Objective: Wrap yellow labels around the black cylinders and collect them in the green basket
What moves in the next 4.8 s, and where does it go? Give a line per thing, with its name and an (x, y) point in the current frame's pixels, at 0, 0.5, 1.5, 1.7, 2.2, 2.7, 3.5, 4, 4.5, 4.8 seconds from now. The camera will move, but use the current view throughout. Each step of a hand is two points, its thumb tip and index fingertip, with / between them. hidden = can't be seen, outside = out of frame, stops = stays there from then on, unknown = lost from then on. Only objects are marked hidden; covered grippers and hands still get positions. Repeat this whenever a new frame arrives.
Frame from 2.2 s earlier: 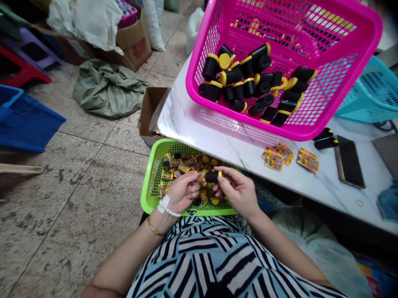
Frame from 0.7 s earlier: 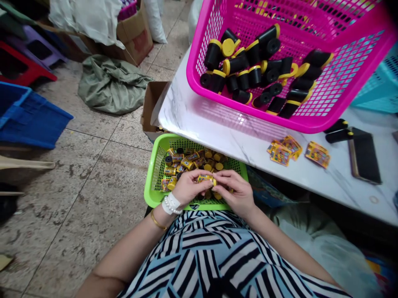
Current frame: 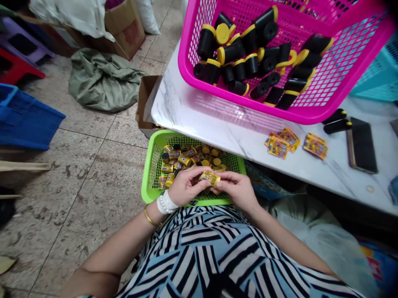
yellow printed label sleeve: hidden hidden hidden hidden (217, 173) (238, 174) (246, 157) (220, 147) (202, 143) (200, 152)
left hand: (211, 183)/(213, 173) (207, 177)/(206, 181) (205, 175)/(199, 170) (191, 168)/(187, 162) (216, 175)/(213, 183) (234, 170)/(225, 176) (244, 165)/(242, 164) (220, 148)/(214, 147) (200, 145)/(196, 146) (199, 147)/(194, 151)
right hand: (214, 185)/(214, 177) (213, 187)/(213, 182) (223, 176)/(222, 177) (222, 184)/(221, 180) (228, 178)/(219, 173) (245, 168)/(241, 181) (256, 163)/(250, 175) (224, 156)/(222, 165) (206, 150)/(209, 161) (237, 93)/(235, 102)

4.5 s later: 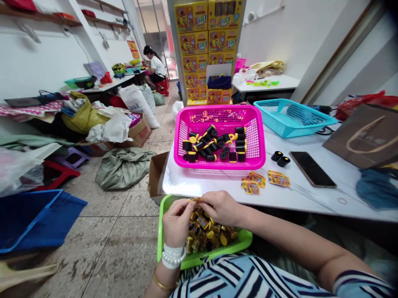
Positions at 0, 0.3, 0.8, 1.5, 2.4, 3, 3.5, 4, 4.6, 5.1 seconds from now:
yellow printed label sleeve: (197, 200) (197, 207) (191, 189) (197, 193) (199, 202) (194, 215) (201, 212) (206, 212) (205, 220) (205, 215)
black cylinder with yellow cap: hidden hidden hidden (205, 190) (210, 198) (205, 211) (205, 211) (209, 212) (208, 221) (207, 215)
left hand: (195, 203)/(194, 203) (195, 204)/(195, 207) (189, 190)/(186, 192) (196, 192)/(195, 193) (194, 202)/(199, 203) (200, 217)/(199, 208) (203, 203)/(206, 197) (211, 217)/(211, 205) (204, 214)/(208, 219) (206, 214)/(207, 213)
right hand: (200, 205)/(205, 211) (208, 168)/(210, 171) (211, 160)/(212, 156) (205, 193)/(203, 186) (209, 204)/(203, 190) (211, 217)/(200, 201) (210, 214)/(204, 202) (214, 218)/(210, 206) (212, 228)/(205, 217) (214, 223)/(211, 212)

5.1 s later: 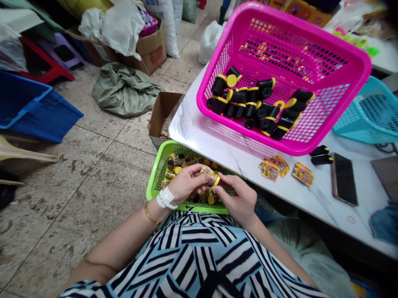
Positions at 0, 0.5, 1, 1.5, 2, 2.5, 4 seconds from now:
yellow printed label sleeve: (209, 176) (212, 179) (208, 186) hidden hidden hidden hidden
black cylinder with yellow cap: (211, 177) (213, 180) (210, 188) hidden hidden hidden hidden
yellow printed label sleeve: (269, 171) (269, 171) (269, 171) (271, 167) (238, 165) (223, 175) (205, 174)
left hand: (213, 177)/(212, 175) (210, 181)/(213, 175) (213, 183)/(208, 191) (214, 186)/(211, 181) (238, 173)/(234, 170) (213, 165)/(209, 164) (208, 172)/(206, 175)
right hand: (216, 188)/(218, 177) (217, 186)/(214, 185) (213, 192)/(210, 184) (274, 171)/(273, 173) (242, 176)/(240, 176) (226, 170)/(224, 179) (255, 135)/(259, 137)

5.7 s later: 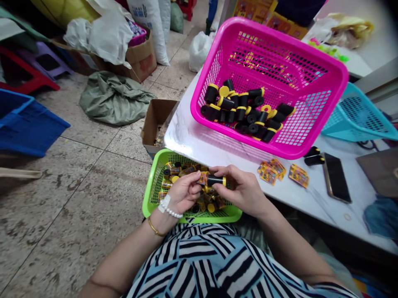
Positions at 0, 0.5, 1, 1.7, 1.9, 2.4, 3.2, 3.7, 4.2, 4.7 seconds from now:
yellow printed label sleeve: (203, 178) (208, 177) (207, 188) (210, 198) (205, 196) (207, 192) (204, 201) (207, 198) stops
black cylinder with yellow cap: (216, 180) (216, 180) (210, 189) (211, 199) (207, 196) (208, 192) (206, 203) stops
left hand: (202, 173)/(202, 177) (201, 175)/(201, 172) (215, 189)/(215, 190) (211, 204)/(215, 191) (207, 193)/(206, 191) (209, 197)/(208, 182) (207, 196)/(204, 203) (210, 196)/(207, 202) (207, 196)/(203, 207) (206, 192)/(199, 215)
right hand: (217, 186)/(217, 178) (215, 188)/(220, 176) (214, 198)/(211, 185) (213, 198)/(211, 193) (212, 204)/(213, 193) (211, 197)/(211, 192) (209, 208)/(208, 201) (212, 207)/(212, 203) (212, 207)/(210, 203) (208, 202)/(206, 193)

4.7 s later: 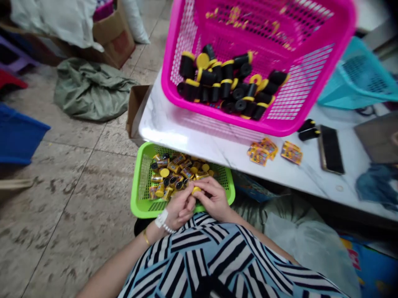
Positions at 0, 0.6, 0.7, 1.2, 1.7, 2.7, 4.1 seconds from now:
yellow printed label sleeve: (258, 155) (258, 155) (258, 155) (258, 155) (258, 155) (206, 181) (197, 173)
yellow printed label sleeve: hidden hidden hidden hidden hidden (208, 185) (227, 145)
left hand: (193, 182)/(188, 206) (201, 184)/(199, 189) (195, 183)/(196, 192) (201, 191)/(198, 190) (196, 190)/(196, 186) (203, 179)/(198, 188) (188, 178)/(190, 176)
right hand: (197, 192)/(193, 184) (201, 198)/(199, 189) (201, 199)/(200, 190) (199, 199)/(198, 188) (237, 181)/(237, 169) (208, 176)/(210, 185) (204, 167)/(208, 182)

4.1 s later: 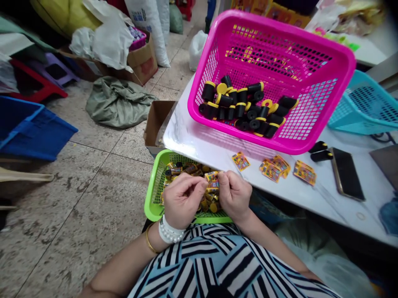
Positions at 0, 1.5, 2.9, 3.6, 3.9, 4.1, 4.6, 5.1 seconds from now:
yellow printed label sleeve: (212, 181) (195, 132) (207, 156) (210, 165) (215, 167) (213, 172) (209, 197) (207, 199)
black cylinder with yellow cap: hidden hidden (216, 157) (215, 166) (219, 168) (217, 173) (210, 203) (210, 200)
left hand: (206, 185)/(208, 183) (193, 133)/(191, 133) (215, 155)/(216, 150) (210, 156)/(213, 168) (220, 173)/(218, 165) (213, 172)/(216, 164) (213, 185)/(216, 190) (210, 186)/(211, 188)
right hand: (220, 176)/(223, 191) (214, 109)/(215, 107) (219, 166)/(220, 153) (219, 176)/(221, 165) (221, 178)/(227, 164) (219, 185)/(225, 170) (223, 204)/(220, 188) (213, 208)/(210, 195)

